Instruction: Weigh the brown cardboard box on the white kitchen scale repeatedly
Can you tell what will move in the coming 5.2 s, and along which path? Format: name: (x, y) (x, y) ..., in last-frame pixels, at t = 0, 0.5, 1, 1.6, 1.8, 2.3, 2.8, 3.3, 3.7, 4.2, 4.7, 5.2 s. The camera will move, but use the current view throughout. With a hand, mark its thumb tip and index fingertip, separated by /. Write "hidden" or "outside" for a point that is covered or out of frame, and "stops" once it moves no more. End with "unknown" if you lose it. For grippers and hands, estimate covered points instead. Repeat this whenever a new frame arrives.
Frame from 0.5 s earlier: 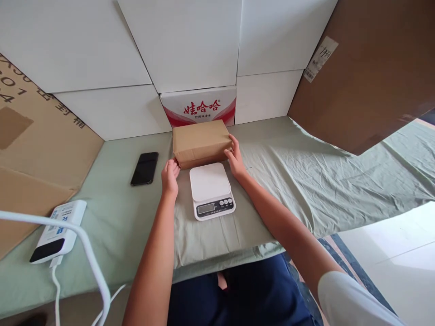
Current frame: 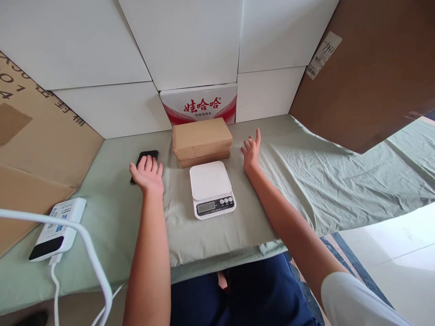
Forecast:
small brown cardboard box: (202, 142) (201, 141) (204, 160) (207, 166) (207, 166) (206, 166) (206, 166) (208, 165) (204, 135) (205, 142) (204, 141) (209, 153)
left hand: (129, 163)/(144, 152) (156, 155)/(173, 148) (156, 202)/(166, 179) (159, 206)/(169, 186) (157, 206)/(166, 185) (145, 211)/(149, 184) (145, 210)/(149, 183) (161, 200)/(169, 182) (166, 152)/(175, 148) (151, 155)/(162, 148) (168, 153)/(177, 150) (167, 192)/(171, 172)
right hand: (250, 139)/(257, 130) (228, 146)/(229, 131) (240, 179)/(245, 153) (241, 180)/(245, 157) (246, 177)/(251, 154) (265, 167)/(273, 149) (267, 165)/(273, 148) (247, 170)/(247, 149) (231, 141)/(235, 123) (236, 140)/(240, 127) (230, 144)/(232, 129) (240, 169)/(247, 145)

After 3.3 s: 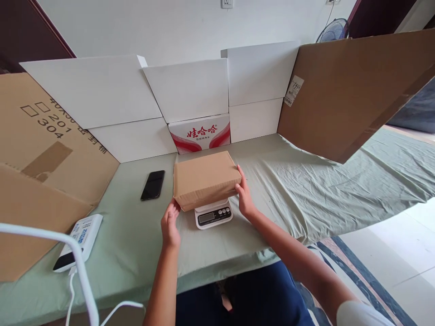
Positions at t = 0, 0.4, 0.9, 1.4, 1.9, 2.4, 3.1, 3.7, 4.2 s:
small brown cardboard box: (206, 179) (203, 156) (204, 161) (204, 160) (206, 170) (209, 182) (208, 181) (208, 181) (202, 159)
left hand: (167, 210)/(174, 197) (172, 171)/(180, 167) (160, 174)/(169, 168) (174, 172)/(181, 169) (173, 203)/(176, 187) (173, 215)/(177, 199) (152, 219)/(159, 199) (165, 215)/(171, 198) (166, 184)/(175, 175)
right hand: (237, 182)/(237, 165) (224, 159)/(227, 145) (230, 158)/(233, 147) (225, 161)/(227, 149) (232, 181)/(237, 162) (235, 189)/(238, 170) (258, 178)/(263, 162) (247, 180)/(243, 166) (230, 165)/(231, 149)

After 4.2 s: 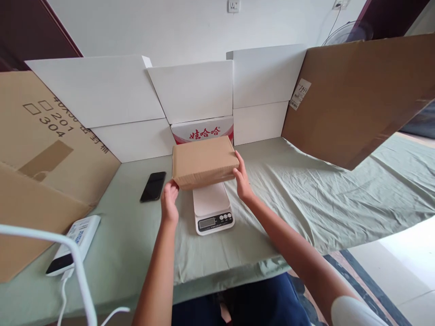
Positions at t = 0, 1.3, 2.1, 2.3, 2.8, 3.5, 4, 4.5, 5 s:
small brown cardboard box: (205, 162) (203, 166) (203, 166) (202, 161) (211, 186) stops
left hand: (166, 188)/(176, 178) (163, 180)/(173, 174) (171, 179)/(179, 174) (174, 183)/(176, 174) (174, 223)/(178, 203) (171, 221)/(177, 203) stops
right hand: (233, 170)/(234, 154) (228, 167)/(228, 156) (223, 169)/(226, 156) (225, 171)/(230, 154) (239, 196)/(242, 176) stops

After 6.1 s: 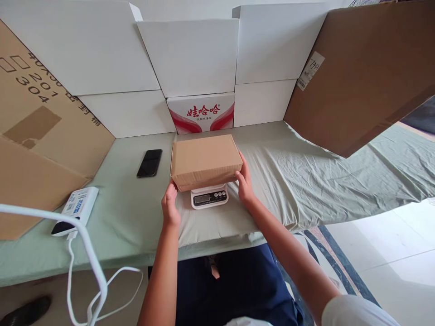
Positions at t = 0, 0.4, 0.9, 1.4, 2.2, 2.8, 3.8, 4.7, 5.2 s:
small brown cardboard box: (206, 162) (205, 162) (205, 164) (201, 135) (202, 144) (202, 144) (199, 139) (205, 163) (205, 163)
left hand: (166, 195)/(174, 178) (165, 195)/(174, 179) (165, 195)/(172, 179) (161, 160)/(172, 149) (158, 155)/(172, 150) (153, 155)/(171, 150) (169, 157)/(175, 150) (166, 192)/(170, 176) (166, 192)/(171, 178)
right hand: (236, 171)/(239, 153) (237, 171)/(238, 154) (238, 171)/(240, 154) (229, 147)/(233, 130) (229, 145)/(236, 133) (235, 144)/(240, 134) (220, 153)/(228, 135) (233, 178)/(239, 159) (233, 176)/(239, 157)

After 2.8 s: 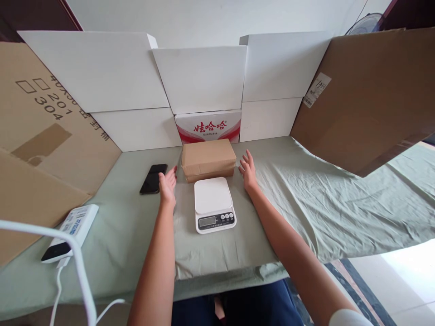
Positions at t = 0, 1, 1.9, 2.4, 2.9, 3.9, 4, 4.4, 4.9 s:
small brown cardboard box: (208, 160) (206, 156) (212, 182) stops
left hand: (157, 172)/(176, 166) (174, 175)/(180, 166) (169, 215)/(174, 195) (169, 215)/(175, 197) (169, 214)/(175, 197) (167, 214)/(170, 193) stops
right hand: (243, 161)/(247, 151) (227, 171)/(236, 152) (242, 201)/(248, 178) (242, 198)/(248, 176) (244, 198)/(247, 178) (251, 192)/(253, 174) stops

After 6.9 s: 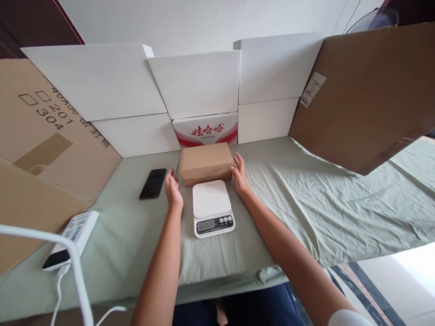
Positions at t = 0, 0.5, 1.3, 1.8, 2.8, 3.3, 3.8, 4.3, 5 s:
small brown cardboard box: (207, 164) (207, 164) (207, 164) (207, 162) (207, 185) stops
left hand: (169, 176)/(173, 169) (166, 176)/(175, 169) (169, 176)/(178, 169) (173, 177)/(181, 169) (168, 223)/(176, 199) (167, 223)/(175, 199) (155, 223)/(160, 197) (158, 221)/(165, 197) (161, 221)/(169, 198)
right hand: (232, 166)/(237, 153) (238, 165)/(241, 154) (234, 167)/(235, 155) (228, 170)/(232, 154) (237, 194)/(242, 173) (237, 196)/(241, 174) (255, 188)/(262, 169) (258, 183)/(262, 168) (250, 187)/(249, 171)

